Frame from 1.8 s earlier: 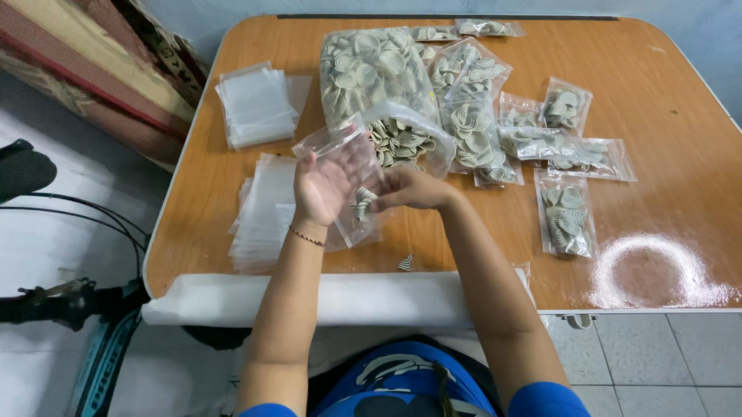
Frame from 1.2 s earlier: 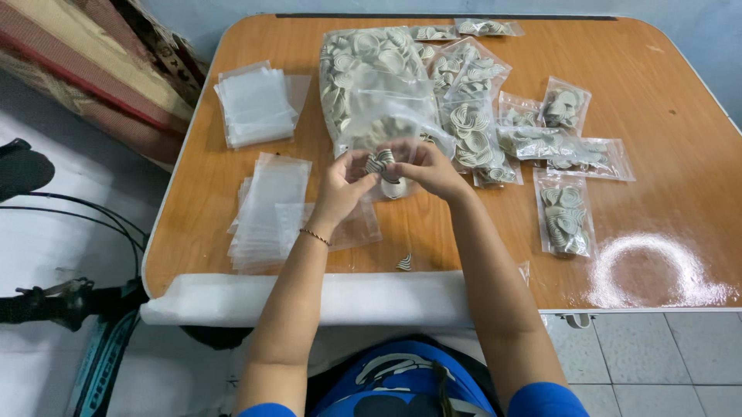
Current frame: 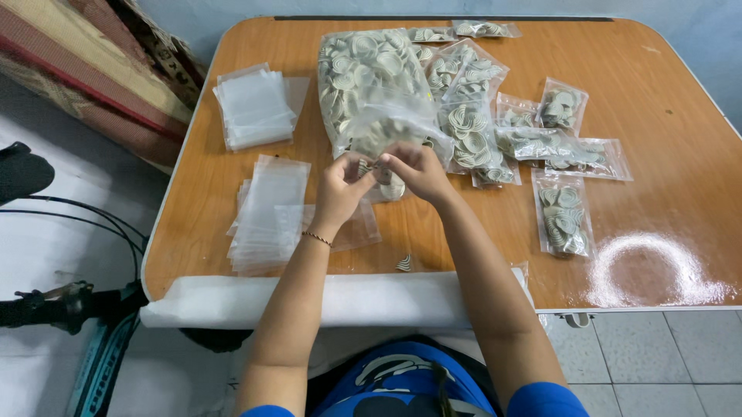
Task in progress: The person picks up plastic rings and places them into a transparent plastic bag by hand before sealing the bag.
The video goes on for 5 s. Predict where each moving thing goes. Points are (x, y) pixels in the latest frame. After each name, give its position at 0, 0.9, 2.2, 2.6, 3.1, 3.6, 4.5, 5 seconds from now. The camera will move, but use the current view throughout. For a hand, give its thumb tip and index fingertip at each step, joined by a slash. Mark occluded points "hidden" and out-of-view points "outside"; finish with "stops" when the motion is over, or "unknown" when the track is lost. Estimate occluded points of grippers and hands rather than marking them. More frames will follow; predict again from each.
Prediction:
small clear zip bag with striped pieces: (378, 137) (345, 117) (346, 124) (343, 124) (345, 128) (341, 124) (350, 127) (356, 133)
left hand: (377, 176)/(372, 165) (369, 156)/(357, 148) (351, 162)/(342, 151) (347, 159)/(338, 149) (349, 163)/(339, 154) (347, 161)/(336, 155) (354, 164)/(344, 155) (360, 170)/(354, 156)
right hand: (377, 159)/(375, 161) (384, 161)/(389, 160) (462, 114)/(437, 124) (413, 149)/(406, 136) (408, 161)/(411, 134) (402, 165)/(418, 147) (399, 153)/(403, 132) (397, 156)/(395, 141)

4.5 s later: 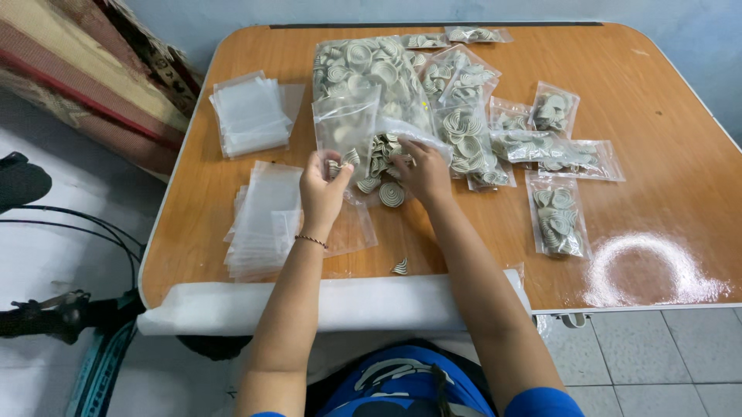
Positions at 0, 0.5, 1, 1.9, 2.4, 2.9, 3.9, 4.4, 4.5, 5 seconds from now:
small clear zip bag with striped pieces: (345, 133) (351, 139) (373, 153) (385, 160) (386, 162) (389, 165) (356, 138) (310, 134) stops
striped spiral ring piece: (400, 159) (394, 155) (443, 122) (423, 140) (417, 146) (412, 155) hidden hidden hidden hidden
left hand: (349, 169)/(339, 160) (356, 175)/(350, 161) (364, 185)/(363, 172) (371, 191)/(369, 175) (371, 192)/(371, 178) (371, 195)/(371, 178) (378, 172)/(369, 156) (334, 151)/(322, 144) (329, 148)/(317, 141) (328, 154)/(315, 140)
right hand: (395, 157)/(398, 137) (392, 161)/(390, 146) (442, 124)/(443, 106) (431, 136)/(439, 132) (425, 143)/(428, 138) (426, 143)/(426, 142) (406, 145)/(400, 140) (425, 142)/(421, 145) (425, 145)/(421, 143) (426, 158)/(417, 143)

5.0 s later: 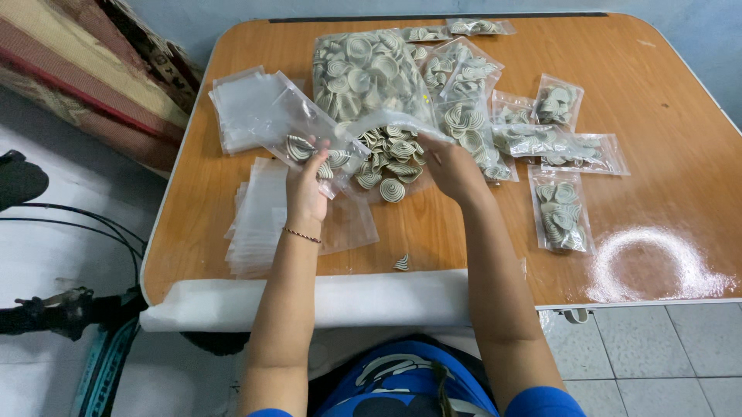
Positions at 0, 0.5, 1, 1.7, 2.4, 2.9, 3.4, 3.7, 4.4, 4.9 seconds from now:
small clear zip bag with striped pieces: (306, 131) (302, 129) (306, 129) (311, 129) (311, 127) (313, 127) (314, 127) (325, 128) (367, 148) (378, 155)
striped spiral ring piece: hidden hidden hidden hidden hidden hidden hidden hidden (408, 150) (436, 121)
left hand: (327, 150)/(314, 136) (333, 150)/(308, 135) (338, 150)/(314, 134) (341, 153)/(320, 138) (344, 155)/(322, 137) (348, 155)/(327, 139) (350, 157)/(328, 140) (358, 162)/(340, 144) (380, 187)/(377, 169) (378, 192)/(379, 177)
right hand: (426, 154)/(417, 138) (403, 173)/(399, 151) (396, 161)/(413, 144) (402, 170)/(414, 140) (417, 149)/(410, 138) (416, 168)/(406, 140) (412, 161)/(408, 145) (412, 158)/(406, 147) (401, 152)/(402, 143) (441, 123)/(444, 104)

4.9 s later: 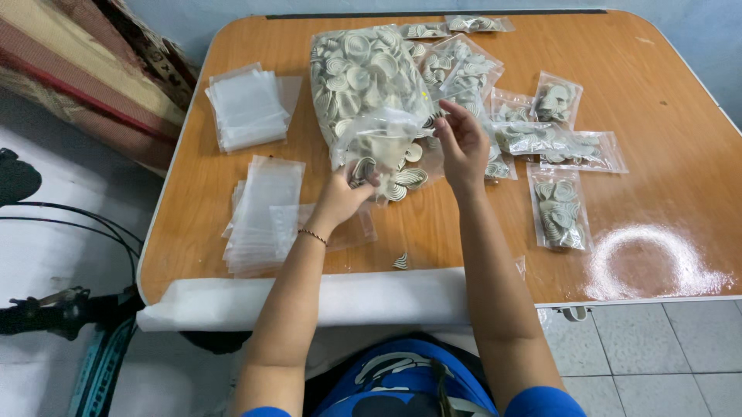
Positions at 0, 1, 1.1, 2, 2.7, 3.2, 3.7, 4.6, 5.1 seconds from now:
small clear zip bag with striped pieces: (377, 153) (381, 162) (380, 162) (360, 149) (362, 149) (364, 150) (371, 153) (385, 165) (385, 166)
striped spiral ring piece: (436, 118) (401, 133) (398, 135) hidden hidden hidden hidden hidden hidden
striped spiral ring piece: hidden hidden hidden hidden hidden (407, 142) (412, 137) (423, 131) (416, 139)
left hand: (377, 190)/(378, 175) (381, 192)/(378, 176) (381, 192)/(378, 177) (372, 172)/(365, 162) (375, 174)/(368, 163) (378, 176)/(369, 165) (377, 176)/(370, 163) (386, 194)/(381, 182) (387, 189)/(380, 181)
right hand: (441, 121)/(444, 102) (419, 134)/(416, 129) (420, 135)/(415, 128) (408, 158)/(401, 145) (393, 157)/(395, 148) (417, 151)/(403, 139) (410, 142)/(414, 135) (427, 128)/(428, 117) (424, 136)/(425, 132)

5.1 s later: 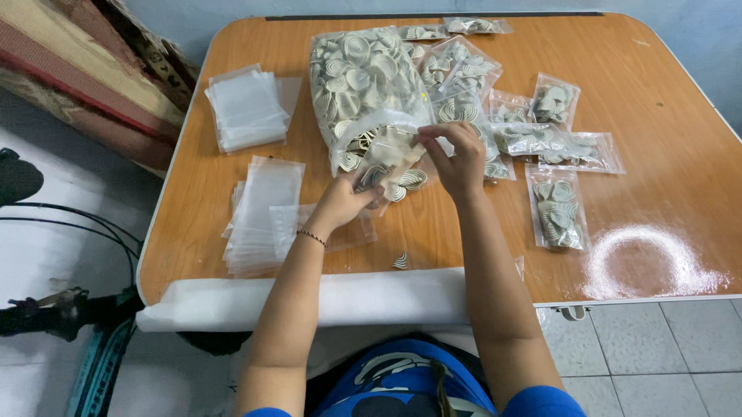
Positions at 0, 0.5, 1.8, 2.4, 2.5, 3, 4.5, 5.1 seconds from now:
small clear zip bag with striped pieces: (384, 166) (383, 166) (383, 175) (371, 154) (361, 150) (338, 145) (379, 163) (385, 166)
striped spiral ring piece: hidden hidden hidden hidden hidden (412, 153) (440, 122) (430, 128)
left hand: (386, 188)/(379, 181) (387, 190)/(381, 179) (389, 185)/(387, 177) (368, 162)/(365, 157) (356, 155)/(353, 153) (344, 150)/(337, 144) (379, 178)/(376, 163) (383, 184)/(382, 165)
right hand: (422, 136)/(423, 132) (423, 138)/(421, 130) (407, 147)/(413, 144) (405, 141)/(407, 126) (409, 138)/(406, 127) (415, 159)/(413, 160) (452, 122)/(446, 120) (435, 130)/(433, 113)

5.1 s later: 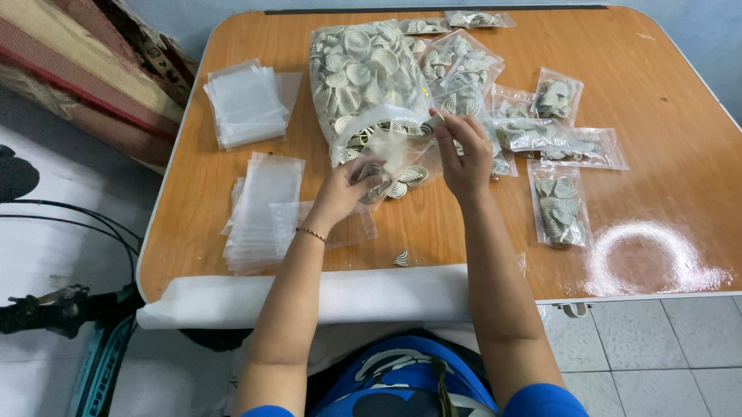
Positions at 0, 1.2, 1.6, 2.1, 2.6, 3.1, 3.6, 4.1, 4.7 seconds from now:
small clear zip bag with striped pieces: (386, 162) (390, 163) (388, 165) (388, 164) (391, 164) (386, 176) (387, 179) (389, 178) (390, 173)
striped spiral ring piece: (431, 124) (418, 137) (409, 151) (406, 155) (394, 164) hidden hidden hidden hidden
left hand: (383, 180)/(382, 162) (385, 181)/(385, 161) (387, 184)/(386, 161) (381, 181)/(382, 160) (385, 180)/(385, 158) (392, 194)/(394, 168) (391, 199)/(390, 178) (393, 198)/(391, 177) (393, 189)/(388, 169)
right hand: (437, 126)/(434, 109) (429, 135)/(433, 115) (416, 142)/(413, 133) (412, 146)/(418, 140) (407, 153)/(421, 150) (406, 164)/(411, 163) (398, 174)/(396, 163) (401, 174)/(403, 173) (413, 159)/(400, 148)

